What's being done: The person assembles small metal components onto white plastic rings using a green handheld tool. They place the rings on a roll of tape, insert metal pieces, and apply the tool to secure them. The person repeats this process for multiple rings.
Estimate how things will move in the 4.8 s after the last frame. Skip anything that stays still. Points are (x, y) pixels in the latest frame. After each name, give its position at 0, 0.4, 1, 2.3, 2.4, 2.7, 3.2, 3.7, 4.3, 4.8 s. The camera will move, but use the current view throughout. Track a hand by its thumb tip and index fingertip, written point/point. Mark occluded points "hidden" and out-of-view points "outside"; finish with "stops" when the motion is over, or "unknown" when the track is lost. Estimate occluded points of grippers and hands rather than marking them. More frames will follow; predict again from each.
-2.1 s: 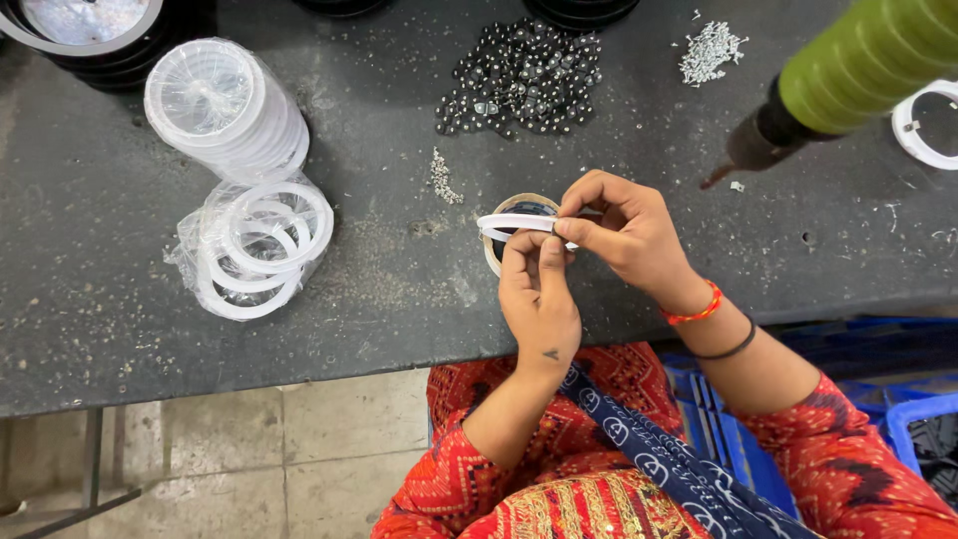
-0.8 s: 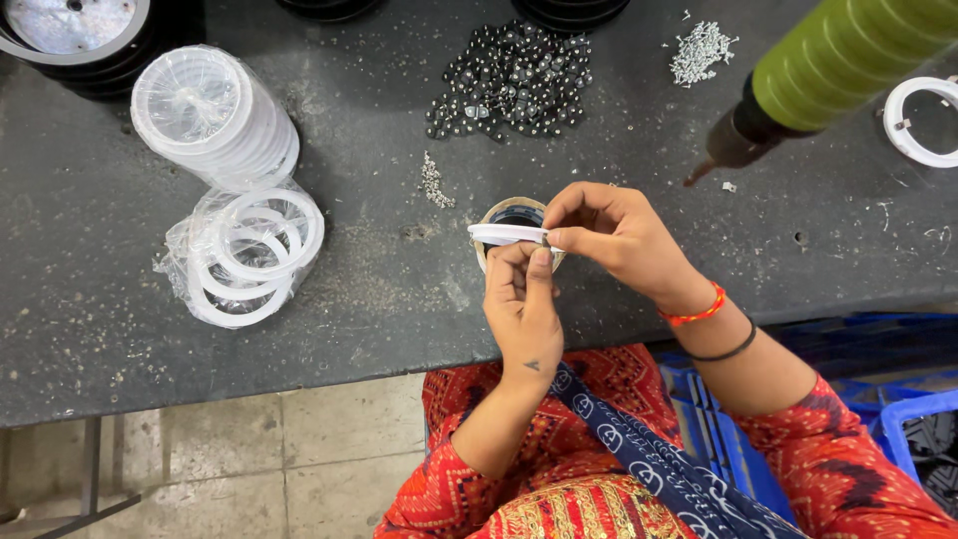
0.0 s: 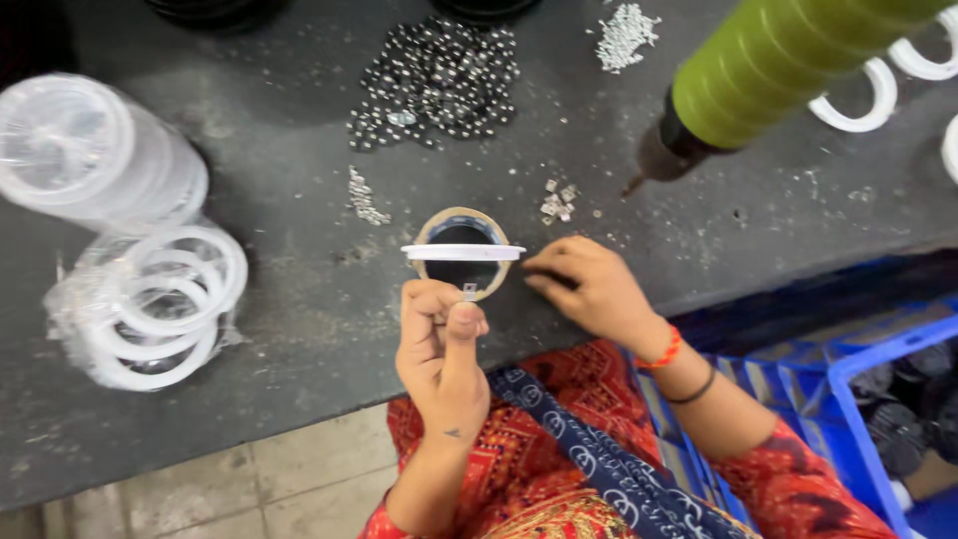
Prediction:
white plastic ring: (463, 253) (463, 253) (463, 253) (463, 253) (463, 253) (463, 253) (463, 253) (475, 191) stops
roll of tape: (463, 255) (463, 255) (463, 255) (463, 255) (463, 255) (463, 255) (463, 255) (474, 218) (468, 225) (468, 225)
small square metal clip: (470, 290) (476, 299) (490, 305) (550, 337) (552, 340) (508, 329) (331, 399) (333, 395) (380, 377) hidden
left hand: (465, 308)/(468, 311) (473, 308)/(476, 311) (486, 316)/(489, 319) (542, 348)/(540, 341) (548, 353)/(546, 345) (501, 344)/(497, 341) (329, 416)/(328, 409) (335, 410)/(333, 405) (379, 377)/(376, 378) (444, 301)/(436, 306)
right hand: (537, 283)/(533, 269) (530, 286)/(525, 271) (536, 273)/(535, 264) (565, 355)/(570, 325) (562, 358)/(568, 325) (569, 298)/(575, 284) (482, 332)/(476, 299) (496, 272)/(494, 247) (430, 324)/(417, 297) (542, 325)/(549, 318)

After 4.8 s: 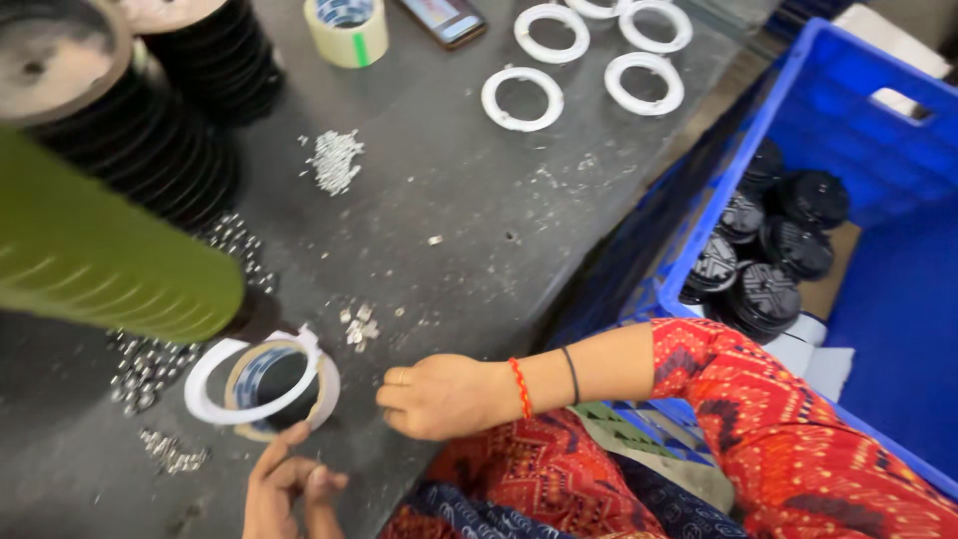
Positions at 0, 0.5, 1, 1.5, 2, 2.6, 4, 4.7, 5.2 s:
white plastic ring: (251, 377) (251, 377) (251, 377) (264, 386) (293, 401) (251, 473) (247, 482) stops
roll of tape: (283, 389) (283, 389) (283, 389) (284, 404) (308, 421) (291, 430) (299, 434) stops
small square metal clip: hidden hidden hidden hidden hidden hidden (376, 469) (376, 487) (381, 488)
left hand: (314, 461)/(312, 470) (320, 443)/(319, 453) (317, 457)/(314, 456) (325, 461)/(315, 457) (360, 484)/(347, 477) (374, 473)/(349, 460) (373, 483)/(374, 482) (370, 499)/(356, 495) (373, 505)/(355, 507)
right hand: (410, 424)/(413, 414) (416, 414)/(413, 400) (402, 382)/(403, 367) (393, 347)/(380, 343) (298, 347)/(282, 351) (286, 435)/(271, 438) (413, 464)/(403, 454) (400, 483)/(380, 473) (405, 477)/(397, 463)

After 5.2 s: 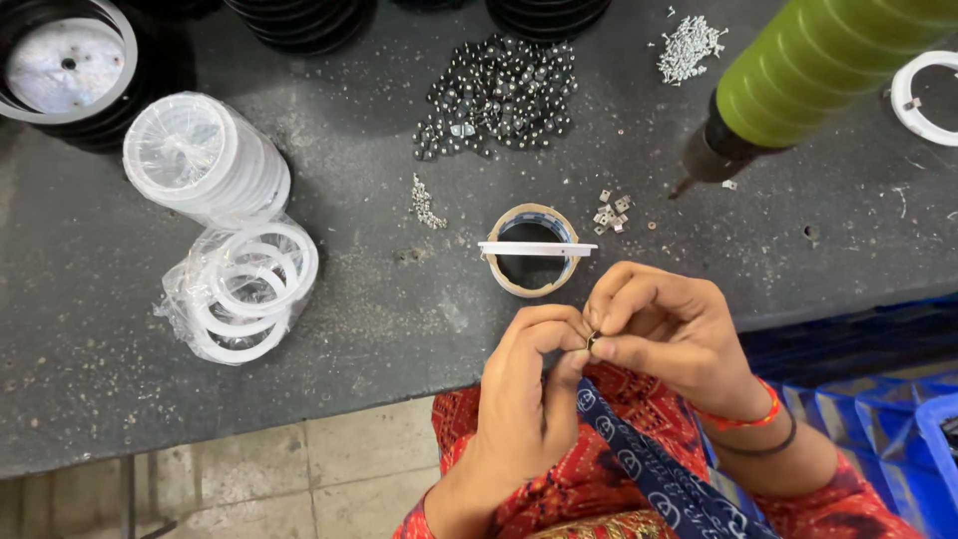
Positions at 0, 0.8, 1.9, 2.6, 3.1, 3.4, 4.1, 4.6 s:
white plastic ring: (536, 249) (536, 249) (533, 267) (527, 261) (513, 259) (509, 260) (508, 255) (509, 251)
small square metal clip: (590, 343) (595, 344) (553, 291) (546, 272) stops
left hand: (577, 349)/(575, 339) (586, 356)/(582, 348) (541, 308)/(552, 298) (539, 287)/(545, 286) (532, 285)/(539, 284) stops
right hand: (603, 351)/(610, 335) (612, 346)/(606, 338) (575, 288)/(567, 273) (570, 288)/(565, 266) (558, 279)/(557, 262) (549, 280)/(551, 264) (543, 269)/(548, 260) (550, 265)/(549, 253)

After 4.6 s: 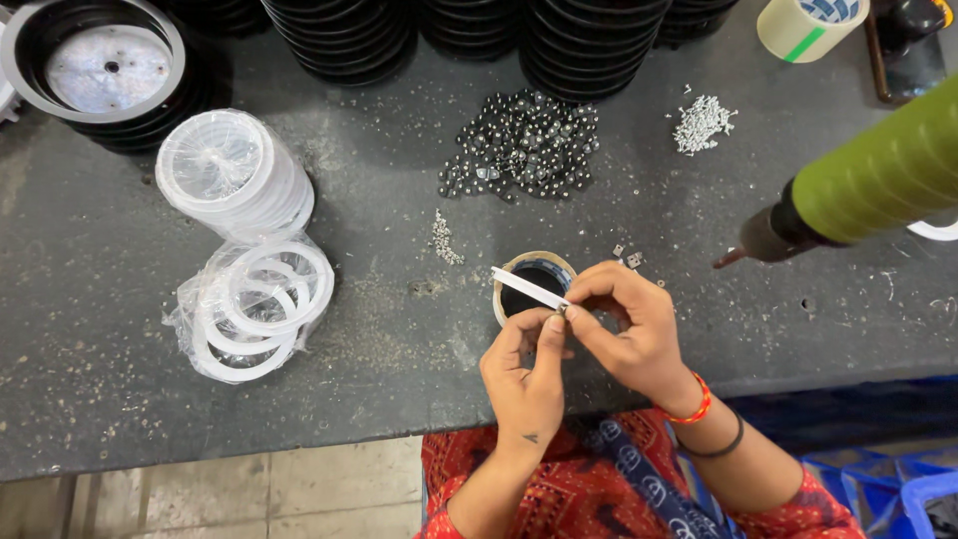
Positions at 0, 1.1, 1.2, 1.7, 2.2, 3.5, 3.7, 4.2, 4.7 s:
white plastic ring: (533, 290) (548, 286) (548, 286) (548, 286) (551, 296) (547, 303) (500, 292) (548, 286) (563, 285)
roll of tape: (534, 290) (534, 290) (534, 290) (534, 290) (534, 290) (533, 307) (490, 302) (543, 300) (562, 306)
small square metal clip: (561, 310) (581, 344) (588, 349) (570, 313) (573, 315) (486, 323) (440, 324) (492, 313) (476, 304)
left hand: (555, 321)/(559, 319) (575, 349)/(570, 346) (580, 360)/(573, 356) (559, 324)/(565, 324) (564, 321)/(570, 323) (480, 332)/(490, 326) (434, 345)/(444, 338) (485, 323)/(493, 318) (469, 316)/(476, 309)
right hand: (572, 309)/(572, 297) (601, 345)/(603, 326) (602, 356)/(608, 336) (599, 331)/(608, 285) (592, 327)/(592, 297) (576, 308)/(576, 287) (538, 312)/(540, 287) (589, 302)/(591, 270) (584, 357)/(593, 346)

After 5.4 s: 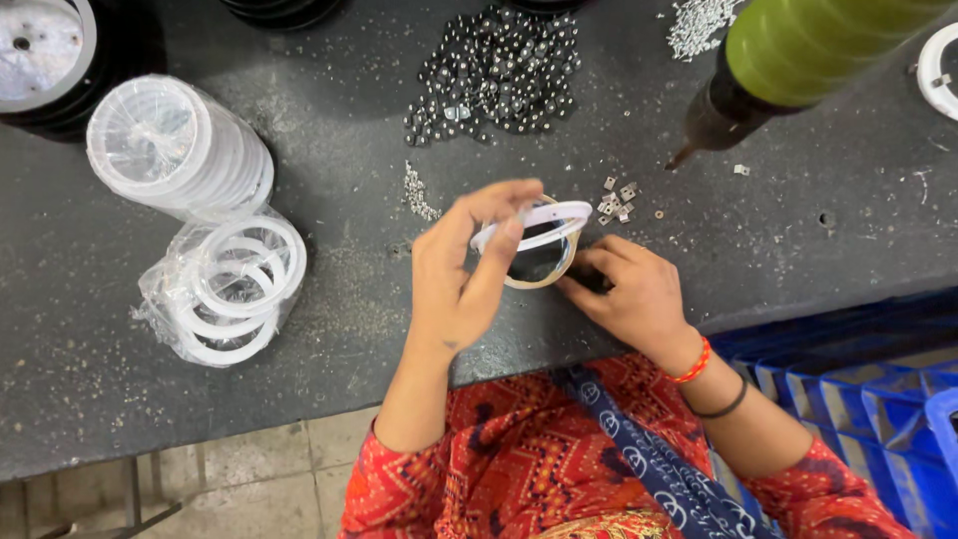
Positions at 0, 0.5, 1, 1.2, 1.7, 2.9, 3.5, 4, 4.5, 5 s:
white plastic ring: (533, 225) (540, 250) stops
small square metal clip: (522, 211) (530, 221) (551, 222) (529, 234) (579, 333) (589, 311) (368, 322) (548, 281) (561, 257) (559, 258)
left hand: (513, 221)/(518, 215) (527, 226)/(520, 225) (548, 231)/(541, 230) (516, 251)/(514, 247) (568, 345)/(572, 345) (576, 320)/(582, 322) (367, 338)/(368, 333) (537, 304)/(544, 295) (553, 276)/(562, 269) (552, 278)/(559, 272)
right hand: (560, 277)/(577, 268) (571, 276)/(572, 264) (573, 275)/(576, 263) (593, 271)/(595, 262) (645, 328)/(644, 319) (610, 307)/(608, 297) (540, 343)/(511, 320) (606, 332)/(580, 316) (615, 323)/(598, 307) (605, 320)/(603, 305)

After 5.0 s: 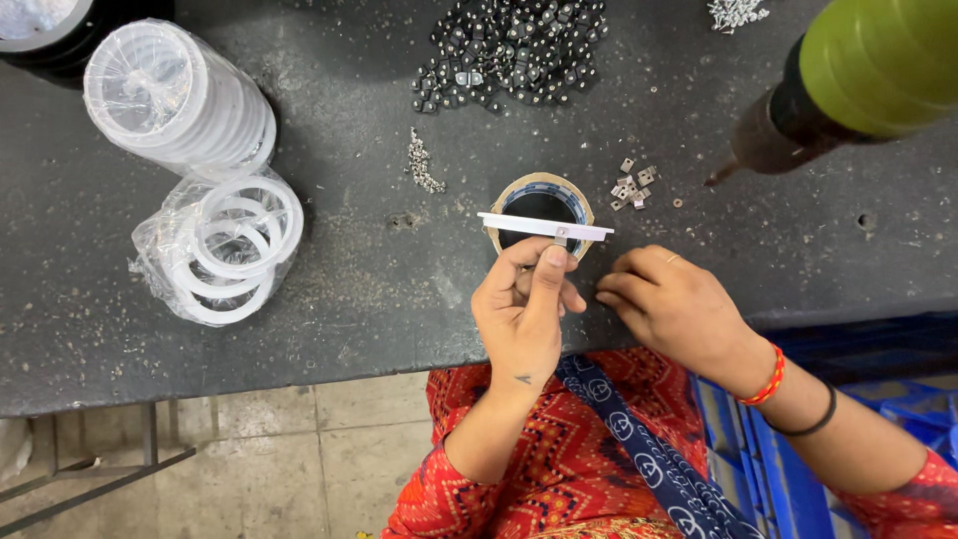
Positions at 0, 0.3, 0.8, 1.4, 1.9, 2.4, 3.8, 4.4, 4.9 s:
small square metal clip: (561, 235) (560, 234) (563, 250) (594, 306) (593, 306) (551, 252) (570, 248) stops
left hand: (552, 256)/(561, 250) (554, 254)/(559, 249) (557, 265)/(563, 262) (581, 311)/(582, 305) (587, 314)/(580, 306) (546, 271)/(555, 261) (565, 265)/(566, 261) stops
right hand: (607, 305)/(606, 288) (605, 300)/(604, 285) (612, 271)/(619, 247) (607, 310)/(614, 295) (615, 300)/(606, 288) (623, 219)/(614, 198) (759, 233)/(795, 220) (678, 213)/(687, 206) (473, 178)/(461, 168)

